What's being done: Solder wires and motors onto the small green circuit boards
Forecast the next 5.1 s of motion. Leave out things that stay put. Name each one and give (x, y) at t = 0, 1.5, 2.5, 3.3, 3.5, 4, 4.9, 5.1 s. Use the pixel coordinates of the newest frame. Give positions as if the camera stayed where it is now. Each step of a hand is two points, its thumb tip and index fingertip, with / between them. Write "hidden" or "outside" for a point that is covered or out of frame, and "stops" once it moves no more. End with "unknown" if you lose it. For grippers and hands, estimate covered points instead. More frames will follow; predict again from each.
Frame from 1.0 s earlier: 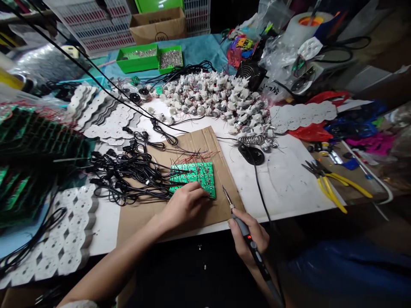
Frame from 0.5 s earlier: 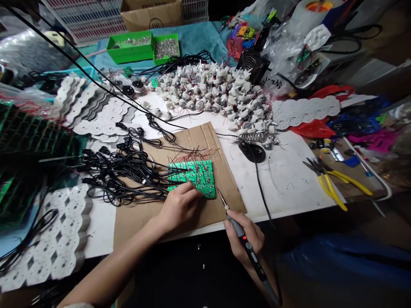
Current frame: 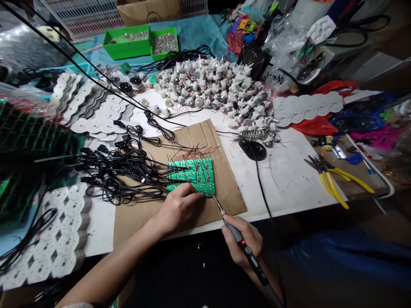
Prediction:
gray soldering iron: (241, 241) (241, 237) (240, 235) (241, 233) (243, 230) (246, 231) (251, 226) (252, 225)
left hand: (195, 195)/(203, 195) (198, 199)/(204, 197) (196, 198)/(203, 197) (194, 197)/(203, 196) (194, 198)/(203, 196) (197, 197)/(202, 198) (201, 183)/(196, 187) (177, 148)/(176, 154)
right hand: (228, 226)/(224, 218) (226, 225)/(222, 217) (225, 223)/(221, 214) (225, 220)/(222, 212) (228, 220)/(226, 211) (229, 220)/(227, 211) (240, 219)/(237, 209) (241, 218)/(237, 209)

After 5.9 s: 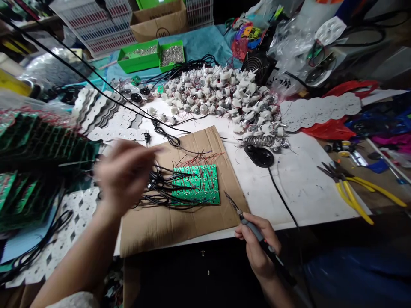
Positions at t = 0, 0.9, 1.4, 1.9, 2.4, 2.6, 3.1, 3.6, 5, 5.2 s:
gray soldering iron: (258, 235) (245, 228) (242, 227) (240, 228) (244, 226) (244, 226) (245, 227) (239, 229) (246, 231) (248, 230)
bundled black power cable: (153, 174) (145, 161) (145, 160) (145, 160) stops
left hand: (155, 161)/(163, 153) (201, 189)/(202, 193) (201, 189)/(201, 193) (201, 188)/(201, 192) (200, 188)/(201, 192) (201, 188)/(201, 192) (201, 186)/(201, 190) stops
right hand: (245, 224)/(242, 215) (229, 216)/(226, 207) (227, 215)/(224, 207) (225, 215)/(222, 208) (229, 215)/(227, 207) (229, 215)/(226, 206) (229, 217)/(227, 208) (225, 216)/(222, 206) (232, 218)/(232, 208) (233, 217)/(233, 207)

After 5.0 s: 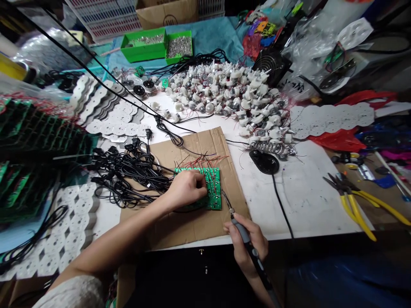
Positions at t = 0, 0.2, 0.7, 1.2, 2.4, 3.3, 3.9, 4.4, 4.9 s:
gray soldering iron: (248, 240) (250, 239) (257, 239) (251, 228) (237, 219) (242, 224) (242, 223) (236, 221) (235, 217)
bundled black power cable: (170, 133) (170, 133) (170, 132) (166, 148) stops
left hand: (202, 188)/(203, 192) (201, 188)/(202, 192) (208, 155)/(208, 157) (202, 174)/(203, 177) (204, 180)/(206, 183) (204, 180)/(205, 183) (205, 180)/(205, 182) (203, 176)/(202, 179) (203, 176)/(203, 179)
right hand: (233, 225)/(234, 215) (234, 224)/(235, 214) (243, 223)/(244, 212) (237, 213)/(237, 203) (223, 206)/(222, 197) (227, 211)/(227, 201) (228, 209)/(228, 199) (221, 206)/(220, 196) (220, 204)/(220, 193)

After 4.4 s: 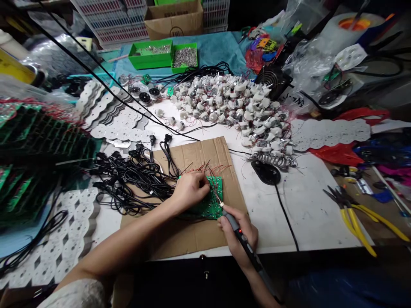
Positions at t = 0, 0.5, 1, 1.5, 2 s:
gray soldering iron: (239, 233) (238, 229) (236, 230) (241, 236) (340, 220)
right hand: (224, 217)/(223, 206) (223, 214)/(223, 203) (223, 214)/(222, 204) (226, 221)/(225, 210) (324, 211)/(316, 197)

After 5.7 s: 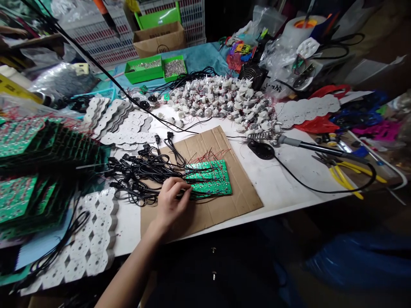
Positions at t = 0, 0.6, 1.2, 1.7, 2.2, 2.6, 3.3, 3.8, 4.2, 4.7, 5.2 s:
green circuit board panel: (208, 178) (208, 178) (206, 174) (202, 158) (203, 157) (202, 155) (203, 155) (198, 160) (199, 159) (198, 160) (204, 160)
left hand: (188, 187)/(189, 189) (181, 195)/(184, 196) (186, 194)/(191, 193) (193, 181)/(195, 181) (205, 142)/(213, 140) (199, 146)/(208, 140) (193, 149)/(200, 144) (194, 149)/(197, 144) (187, 153)/(193, 151) (187, 150)/(193, 147) (192, 155)/(188, 153)

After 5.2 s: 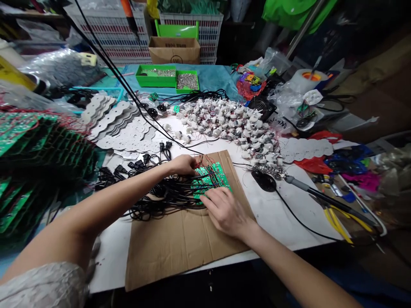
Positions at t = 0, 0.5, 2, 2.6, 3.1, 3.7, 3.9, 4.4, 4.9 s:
left hand: (197, 175)/(193, 171) (196, 177)/(197, 171) (208, 175)/(205, 171) (216, 173)/(215, 164) (222, 177)/(222, 170) (194, 216)/(191, 219) (192, 219)/(191, 207) (191, 215)/(191, 207) (192, 213)/(191, 207)
right hand: (211, 203)/(202, 199) (205, 207)/(196, 199) (210, 197)/(207, 197) (223, 200)/(218, 194) (226, 197)/(219, 194) (222, 201)/(215, 187) (298, 188)/(288, 178) (295, 156)/(296, 139) (316, 152)/(310, 152)

